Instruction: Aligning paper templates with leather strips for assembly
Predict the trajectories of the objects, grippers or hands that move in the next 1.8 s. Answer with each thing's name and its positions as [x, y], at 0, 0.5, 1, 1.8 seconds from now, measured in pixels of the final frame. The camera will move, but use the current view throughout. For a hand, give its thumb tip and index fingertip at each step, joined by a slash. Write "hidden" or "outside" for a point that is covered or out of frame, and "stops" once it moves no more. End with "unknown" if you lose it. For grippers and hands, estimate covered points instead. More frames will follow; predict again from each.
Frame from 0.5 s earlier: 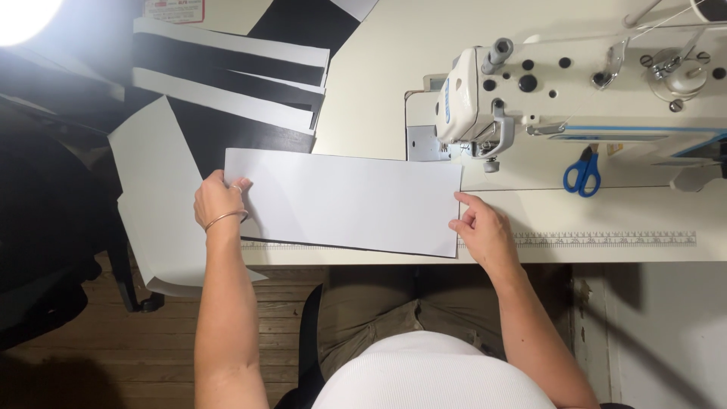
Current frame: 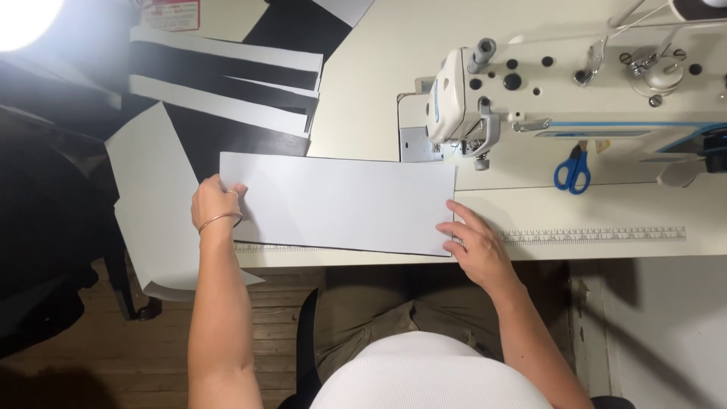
right hand: [446, 243]/[439, 228] [455, 188]/[449, 161] [450, 188]/[447, 166] [437, 222]/[442, 197]

